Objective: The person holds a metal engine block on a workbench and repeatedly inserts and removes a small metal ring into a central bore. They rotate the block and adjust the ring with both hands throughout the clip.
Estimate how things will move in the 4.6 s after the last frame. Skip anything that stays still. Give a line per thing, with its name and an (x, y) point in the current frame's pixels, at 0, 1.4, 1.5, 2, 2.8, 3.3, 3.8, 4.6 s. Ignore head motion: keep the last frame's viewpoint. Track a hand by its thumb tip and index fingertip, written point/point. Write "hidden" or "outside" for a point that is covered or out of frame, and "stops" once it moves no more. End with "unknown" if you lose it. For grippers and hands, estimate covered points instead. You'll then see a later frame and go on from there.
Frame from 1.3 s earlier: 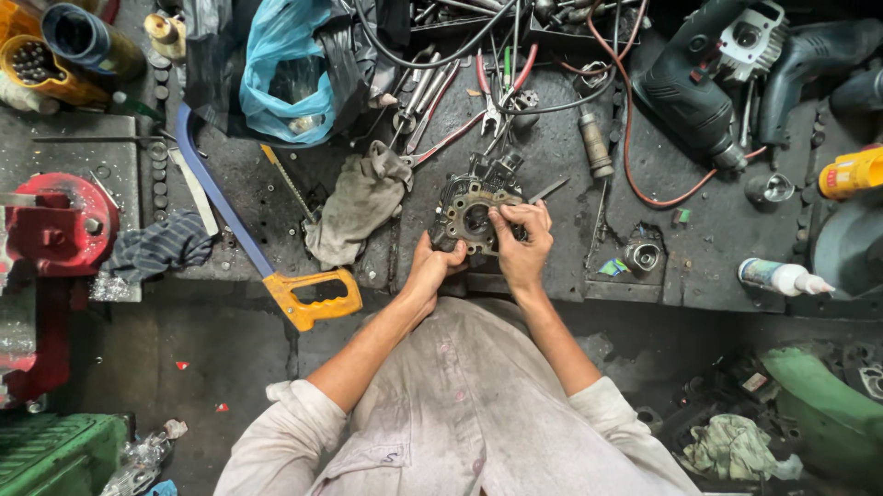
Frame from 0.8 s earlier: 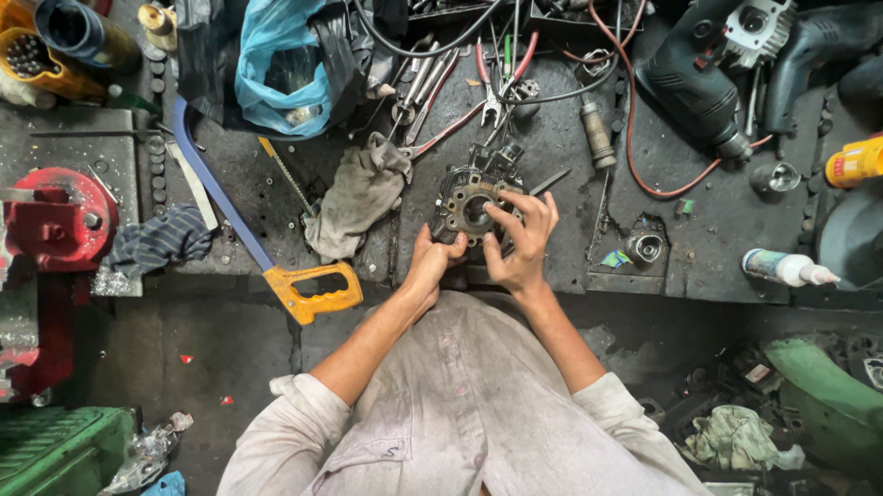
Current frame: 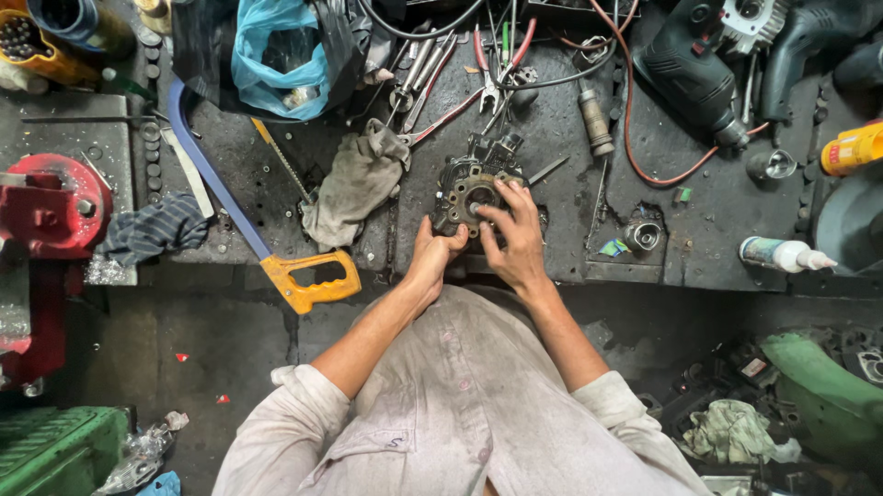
metal engine block: (479, 200) (461, 187) (457, 184) (457, 180) (451, 176) (450, 175) stops
small metal ring: hidden (458, 195) (454, 192) (452, 187) (447, 183) (445, 182) (441, 185) (617, 99)
left hand: (465, 229)/(452, 213) (451, 217)/(437, 203) (449, 215)/(435, 201) (446, 210)/(433, 197) (443, 206)/(428, 195) (440, 206)/(427, 192) (437, 208)/(423, 196) (430, 206)/(416, 189)
right hand: (481, 222)/(482, 202) (461, 204)/(466, 189) (459, 202)/(463, 186) (458, 197)/(461, 181) (451, 192)/(455, 177) (450, 192)/(454, 177) (446, 194)/(450, 180) (612, 110)/(618, 91)

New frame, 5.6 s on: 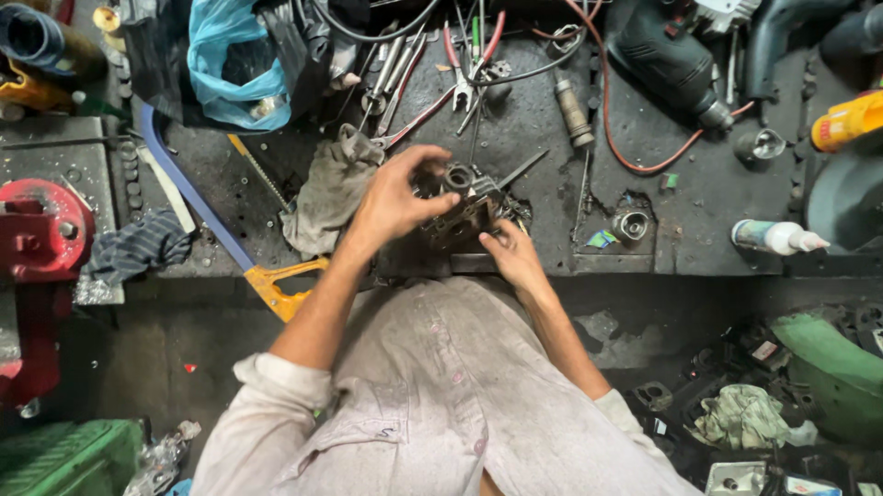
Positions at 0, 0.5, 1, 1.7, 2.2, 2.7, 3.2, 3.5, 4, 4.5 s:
metal engine block: (459, 204) (405, 219) (380, 241) (351, 246) (346, 242) (346, 236) (345, 234) (350, 231) (349, 227) (356, 225)
small metal ring: (502, 189) (460, 197) (412, 232) (354, 258) (344, 255) (347, 248) (348, 247) (352, 245) (358, 235) (385, 197)
left hand: (455, 199)/(446, 155) (386, 272)/(359, 257) (365, 290)/(342, 269) (349, 279)/(336, 253) (343, 271)/(332, 250) (343, 266)/(334, 246) (343, 266)/(332, 246) (347, 263)/(334, 246) (345, 260)/(334, 239) (349, 254)/(338, 232)
right hand: (474, 229)/(475, 219) (449, 206)/(442, 196) (415, 239)/(413, 230) (360, 268)/(359, 247) (352, 264)/(353, 246) (350, 258)/(354, 242) (353, 257)/(354, 240) (356, 254)/(359, 238) (351, 246)/(360, 226) (391, 209)/(391, 192)

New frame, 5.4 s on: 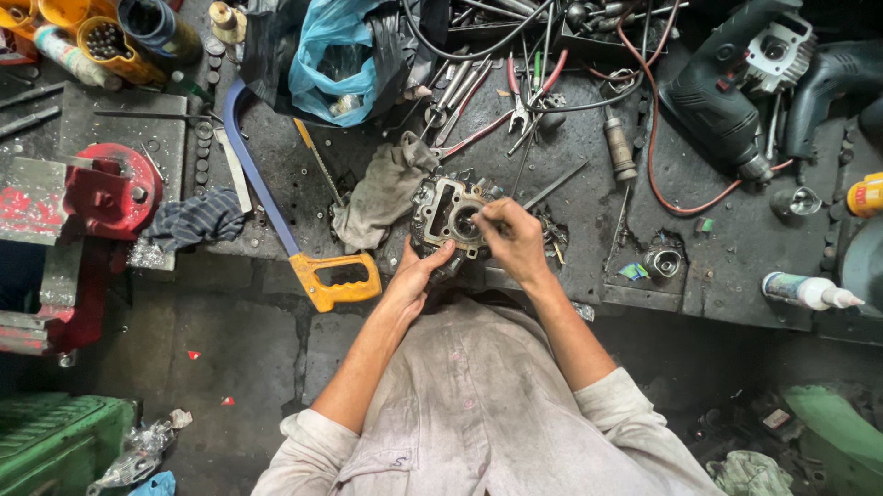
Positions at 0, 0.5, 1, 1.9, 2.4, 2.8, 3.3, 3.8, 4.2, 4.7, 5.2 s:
metal engine block: (457, 218) (459, 210) (460, 203) (465, 196) (463, 193) (461, 193) (461, 191) (462, 192) (463, 194) stops
small metal ring: (473, 220) (478, 210) (475, 210) (476, 205) (473, 202) (470, 201) (470, 199) (471, 199) (471, 202) stops
left hand: (452, 243)/(431, 223) (454, 236)/(435, 218) (456, 229)/(437, 214) (462, 220)/(441, 208) (459, 218)/(438, 206) (458, 218)/(438, 206) (457, 216)/(438, 203) (458, 217)/(439, 204) (459, 220)/(439, 206) stops
right hand: (475, 218)/(485, 215) (481, 232)/(481, 207) (479, 223)/(481, 202) (479, 213)/(483, 198) (475, 210)/(480, 197) (474, 209)/(479, 196) (472, 208)/(477, 195) (473, 209)/(479, 196) (473, 211)/(479, 198) stops

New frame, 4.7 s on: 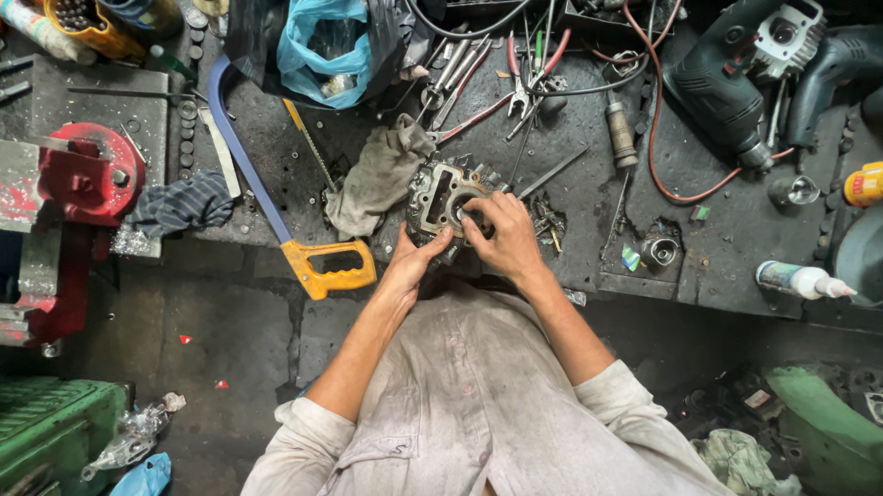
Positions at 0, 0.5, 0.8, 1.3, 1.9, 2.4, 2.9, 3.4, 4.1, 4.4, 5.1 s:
right hand: (464, 222)/(469, 209) (464, 226)/(470, 212) (459, 229)/(472, 211) (532, 187)/(538, 171) (479, 212)/(488, 205) (477, 234)/(477, 219) stops

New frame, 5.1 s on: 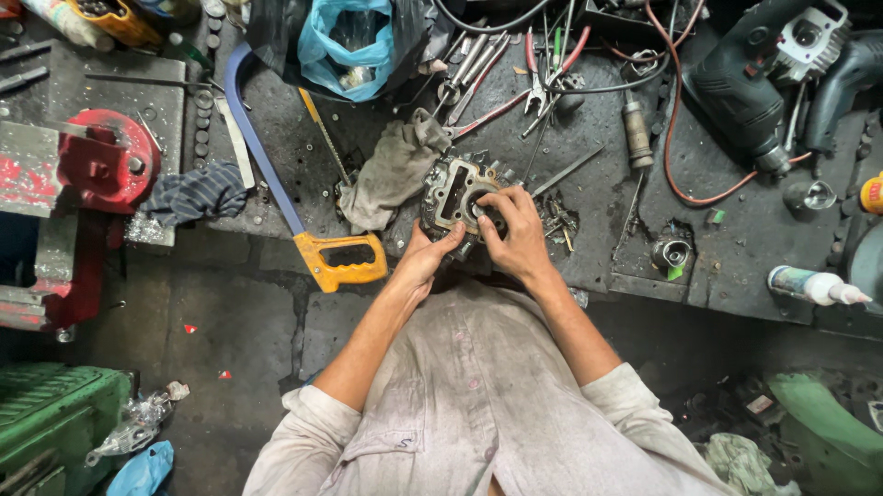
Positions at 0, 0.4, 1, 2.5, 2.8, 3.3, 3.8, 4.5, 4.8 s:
small metal ring: (477, 209) (479, 204) (504, 174) (490, 196) (489, 194) (484, 208) (480, 204) stops
right hand: (482, 220)/(485, 202) (470, 216)/(478, 194) (503, 183)/(515, 170) (490, 218)/(494, 195) (495, 214)/(494, 191) (484, 212)/(489, 203) (484, 213)/(489, 194) stops

